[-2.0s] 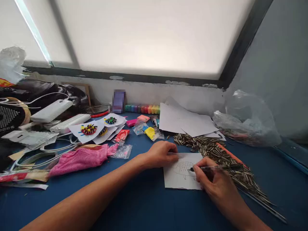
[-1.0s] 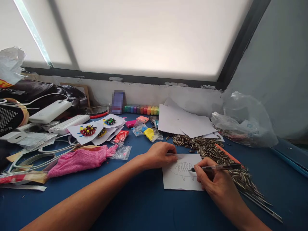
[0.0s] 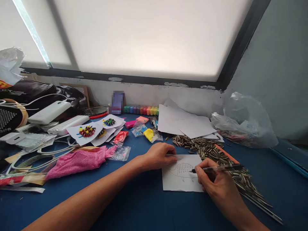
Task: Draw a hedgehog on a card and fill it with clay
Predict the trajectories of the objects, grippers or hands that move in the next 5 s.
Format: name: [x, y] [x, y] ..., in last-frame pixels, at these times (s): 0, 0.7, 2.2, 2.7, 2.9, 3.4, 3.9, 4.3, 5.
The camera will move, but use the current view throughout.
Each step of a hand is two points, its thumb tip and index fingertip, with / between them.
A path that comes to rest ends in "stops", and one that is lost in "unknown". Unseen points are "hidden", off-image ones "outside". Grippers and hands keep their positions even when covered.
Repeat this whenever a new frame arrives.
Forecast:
black pen with clear barrel: [217, 169] [223, 172] [218, 170] [223, 170] [223, 171] [220, 170] [220, 170] [220, 171] [224, 171]

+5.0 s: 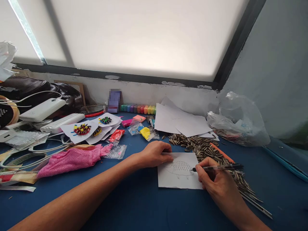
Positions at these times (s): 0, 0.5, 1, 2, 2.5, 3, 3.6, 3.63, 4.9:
black pen with clear barrel: [218, 167] [217, 167] [217, 168] [218, 167] [222, 168] [228, 169] [207, 171] stops
right hand: [195, 164]/[199, 174] [195, 165]/[199, 174] [196, 165]/[200, 175] [197, 165]/[200, 174] [198, 165]/[202, 175] [201, 164]/[205, 177] [185, 169]/[188, 178] stops

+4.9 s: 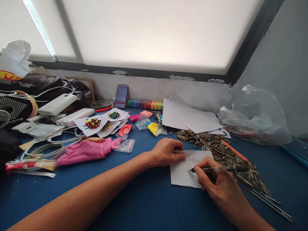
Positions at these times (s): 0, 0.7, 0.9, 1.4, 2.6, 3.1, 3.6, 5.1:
black pen with clear barrel: [218, 169] [223, 169] [220, 168] [220, 169] [223, 169] [223, 169] [229, 166] [227, 169]
right hand: [195, 166]/[198, 175] [197, 165]/[200, 176] [196, 166]/[200, 176] [196, 166]/[199, 176] [198, 165]/[202, 175] [199, 166]/[203, 176] [203, 163]/[208, 175] [201, 166]/[206, 176]

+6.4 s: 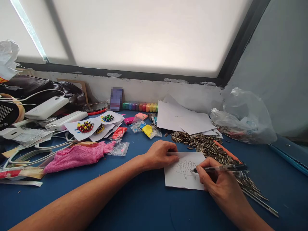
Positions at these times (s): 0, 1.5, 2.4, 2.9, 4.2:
black pen with clear barrel: [220, 168] [222, 168] [224, 168] [225, 167] [229, 165]
right hand: [197, 166]/[200, 176] [199, 165]/[202, 175] [200, 165]/[204, 176] [201, 165]/[205, 176] [206, 163]/[210, 175]

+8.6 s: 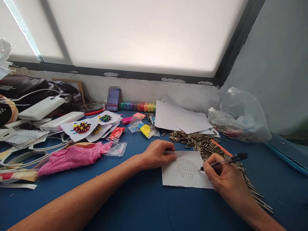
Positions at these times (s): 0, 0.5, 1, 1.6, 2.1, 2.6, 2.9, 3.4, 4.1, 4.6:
black pen with clear barrel: [224, 162] [221, 168] [214, 171] [212, 170] [212, 170] [215, 170] [215, 169] [214, 169] [214, 170] [217, 169]
right hand: [203, 162]/[207, 171] [197, 165]/[202, 176] [189, 168]/[192, 177] [188, 167]/[191, 176] [188, 168]/[190, 176] [191, 167]/[196, 177] [190, 167]/[194, 177] [190, 168]/[194, 177] [190, 168]/[194, 178] [193, 166]/[198, 176]

